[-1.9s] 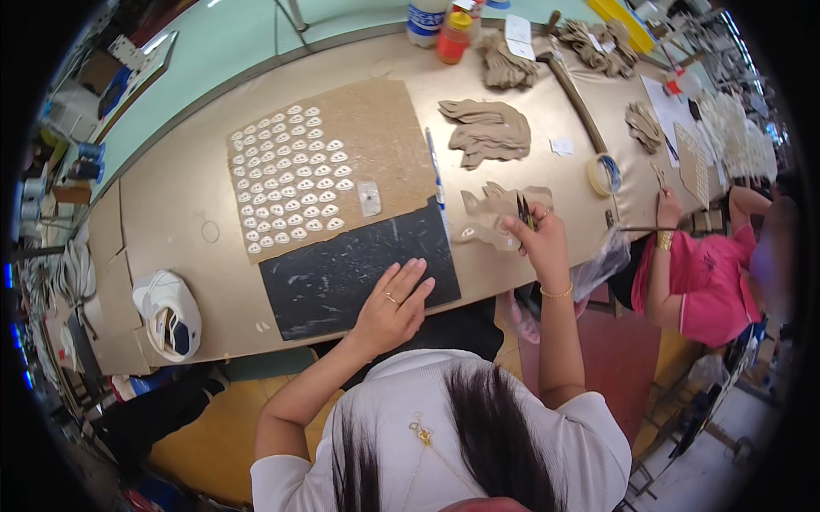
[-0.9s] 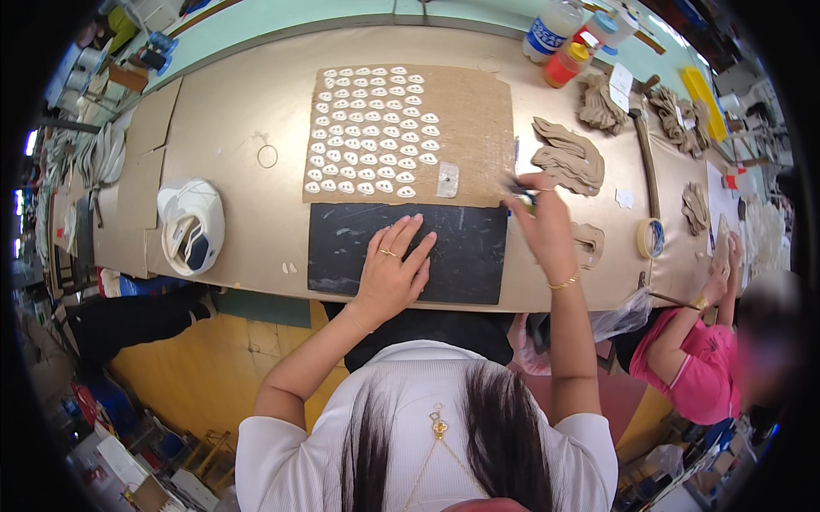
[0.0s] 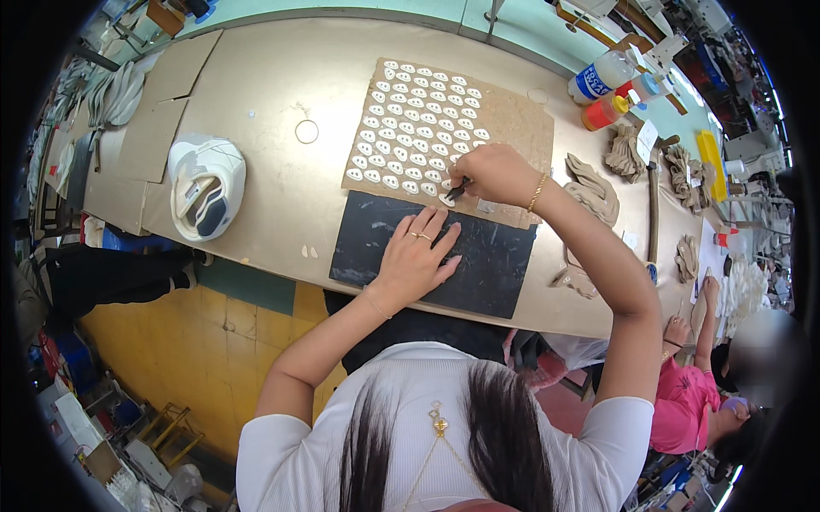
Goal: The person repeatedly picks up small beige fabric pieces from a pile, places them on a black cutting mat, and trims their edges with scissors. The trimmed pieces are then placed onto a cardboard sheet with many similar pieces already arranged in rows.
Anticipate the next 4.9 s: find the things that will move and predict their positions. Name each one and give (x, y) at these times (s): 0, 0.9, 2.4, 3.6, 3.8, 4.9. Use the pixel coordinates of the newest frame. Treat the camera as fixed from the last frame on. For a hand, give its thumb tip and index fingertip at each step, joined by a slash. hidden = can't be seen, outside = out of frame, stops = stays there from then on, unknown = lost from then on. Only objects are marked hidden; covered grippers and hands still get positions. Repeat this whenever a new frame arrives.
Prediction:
thread snips: (459, 189) hidden (514, 260) (498, 261) stops
small white two-hole patch: (447, 198) hidden (474, 257) hidden hidden hidden
left hand: (454, 259)/(456, 227) (463, 278)/(474, 258) (447, 283)/(460, 271) (450, 283)/(466, 260) (449, 283)/(466, 260) (458, 282)/(468, 261)
right hand: (465, 193)/(459, 186) (475, 251)/(472, 249) (494, 256)/(497, 259) (481, 258)/(490, 260) stops

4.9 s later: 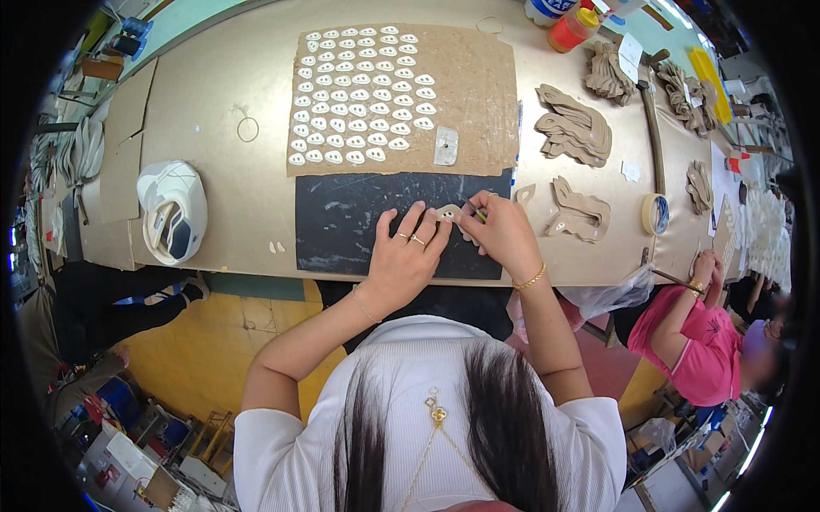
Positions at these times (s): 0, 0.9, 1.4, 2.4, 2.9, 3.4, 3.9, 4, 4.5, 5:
thread snips: (478, 215) (460, 236) (478, 211) (484, 200) (531, 240) (535, 215) (558, 211) (567, 209) (621, 221) (644, 217)
beige fabric piece: (466, 228) (463, 219) (470, 229) (475, 233) (495, 227) (496, 227) (517, 220) (526, 220) (581, 205) (628, 198)
left hand: (436, 247)/(442, 222) (426, 260)/(439, 239) (424, 248)/(438, 217) (428, 250)/(439, 225) (439, 250)/(451, 224) (446, 267)/(461, 242) (443, 266)/(464, 242) (441, 265)/(461, 242) stops
right hand: (459, 214)/(467, 215) (471, 234)/(451, 212) (468, 219)/(465, 199) (462, 201)/(470, 187) (517, 236)/(520, 233) (509, 214)/(515, 207) (537, 208)/(542, 201) (548, 208)/(552, 202) (605, 217)/(604, 206) (632, 211)/(630, 201)

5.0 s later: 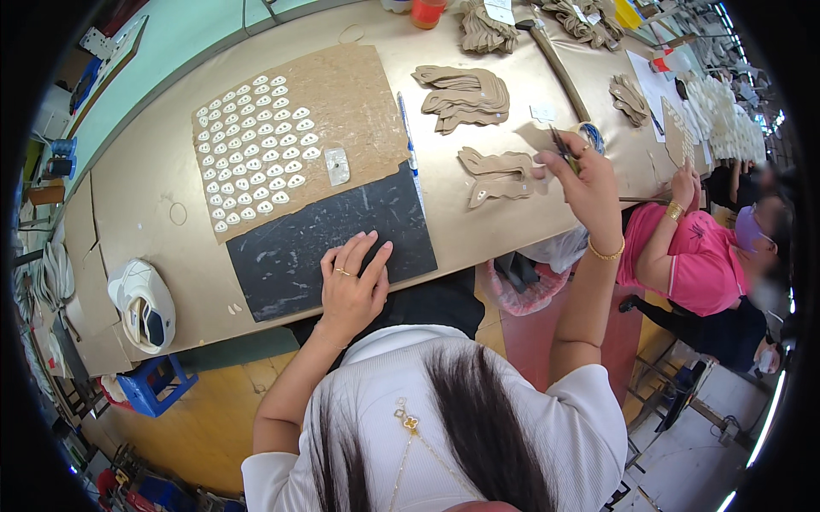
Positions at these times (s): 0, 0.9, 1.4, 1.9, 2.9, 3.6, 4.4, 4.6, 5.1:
thread snips: (564, 151) (533, 161) (493, 128) (539, 159) (504, 145) (382, 142) (342, 130) (349, 111) (346, 150)
small white two-hole patch: (311, 152) (311, 152) (311, 152) (311, 152) (311, 152) (311, 152) (311, 152) (322, 147) (316, 191)
beige fabric piece: (539, 140) (493, 174) (492, 177) (507, 176) (494, 175) stops
right hand: (546, 150)/(543, 141) (507, 176)/(517, 153) (474, 145)/(475, 111) (520, 169)/(525, 149) (496, 156)/(502, 148) (383, 153)/(379, 132) (349, 124)/(343, 126) (361, 117)/(345, 113) (352, 165)/(340, 153)

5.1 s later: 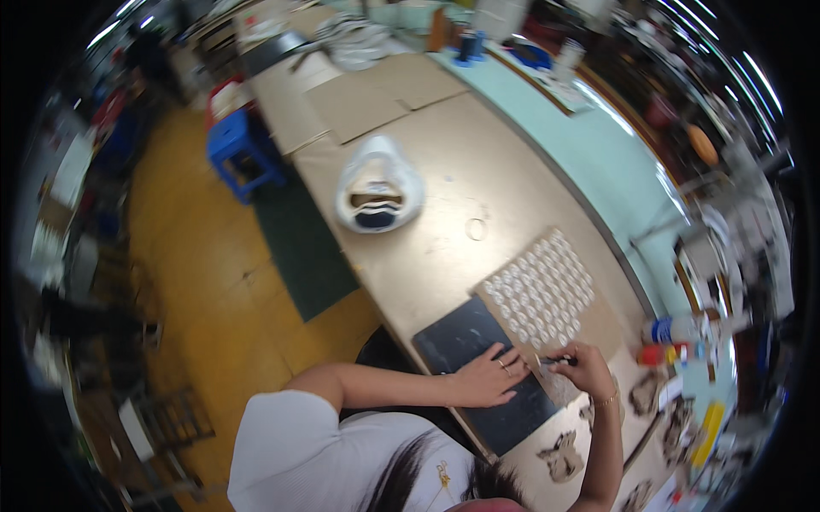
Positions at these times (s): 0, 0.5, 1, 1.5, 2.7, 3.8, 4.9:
thread snips: (557, 361) (534, 397) (557, 393) (579, 388) hidden (567, 420) (523, 409)
small white two-hole patch: (539, 361) (529, 396) (517, 397) (520, 398) hidden (519, 401) hidden
beige fabric piece: hidden hidden hidden hidden hidden (560, 420) (509, 409)
left hand: (512, 394)/(526, 366) (498, 377)/(513, 362) (482, 404)/(507, 400) (492, 402)/(513, 397) (516, 407)/(533, 398) (507, 403)/(524, 396) (479, 400)/(500, 395)
right hand: (549, 370)/(552, 357) (535, 405)/(535, 399) (517, 400)/(520, 400) (574, 390)/(582, 382) (607, 402)/(610, 387) (556, 414)/(556, 413) (513, 400)/(513, 409)

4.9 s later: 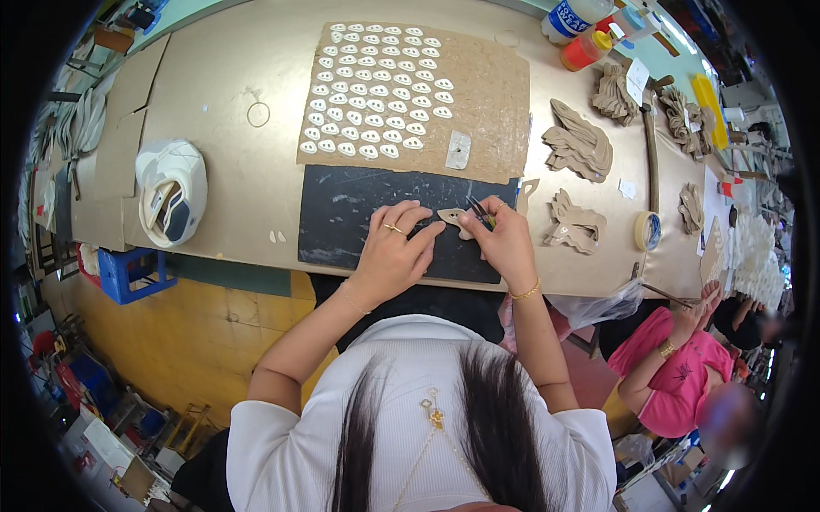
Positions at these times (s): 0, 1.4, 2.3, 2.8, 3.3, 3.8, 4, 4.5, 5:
thread snips: (480, 212) (479, 212) (484, 218) (468, 243) (467, 234) (540, 227) (516, 209) (516, 270) (547, 281)
beige fabric piece: (466, 224) (466, 225) (474, 224) (488, 219) (490, 216) (501, 212) (491, 215) (484, 247) (508, 272)
left hand: (426, 245)/(438, 224) (431, 243)/(444, 220) (435, 248)/(450, 221) (434, 251)/(444, 237) (432, 249)/(445, 236) (439, 255)/(460, 239) (439, 254)/(458, 239) (439, 248)/(460, 233) (446, 263)/(474, 249)
right hand: (460, 214)/(472, 221) (462, 218)/(472, 220) (475, 218)/(479, 204) (476, 248)/(461, 217) (474, 242)/(461, 211) (521, 221)/(527, 208) (503, 213)/(514, 205) (501, 276)/(493, 264) (527, 280)/(531, 265)

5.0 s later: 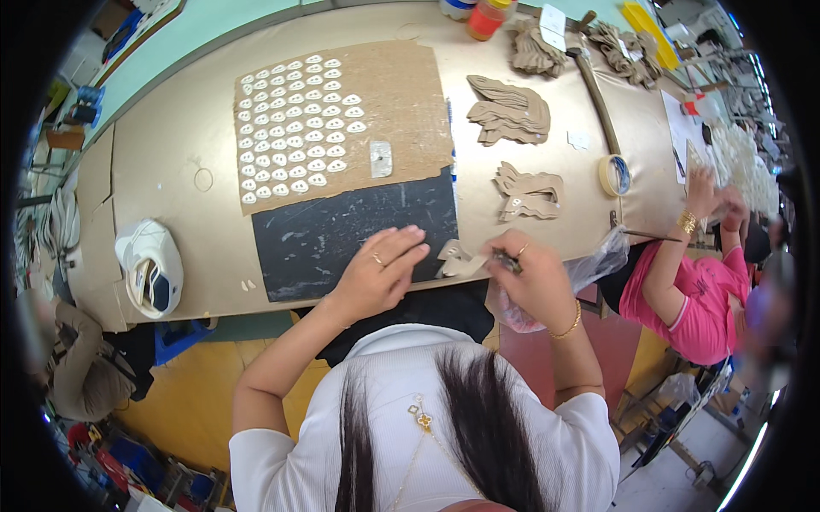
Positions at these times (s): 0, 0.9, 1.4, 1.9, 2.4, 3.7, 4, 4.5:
thread snips: (506, 261) (583, 200) (372, 116) (376, 114) (380, 112) hidden hidden (518, 95)
small white two-hole patch: (355, 127) (355, 127) (355, 127) (355, 127) (354, 130) hidden hidden (403, 218)
beige fabric piece: (464, 262) (526, 193) stops
left hand: (406, 269)/(426, 249) (394, 250)/(405, 223) (382, 231)/(373, 198) (385, 231)/(377, 199) (387, 230)/(380, 200) (394, 253)/(400, 230) (394, 248)/(399, 228) (392, 245)/(397, 224)
right hand: (485, 266)/(484, 249) (562, 194)/(583, 186) (382, 113)/(371, 112) (372, 118)/(369, 118) (387, 116)/(380, 111) (401, 223)/(406, 220) (394, 221)/(401, 217) (500, 99)/(504, 91)

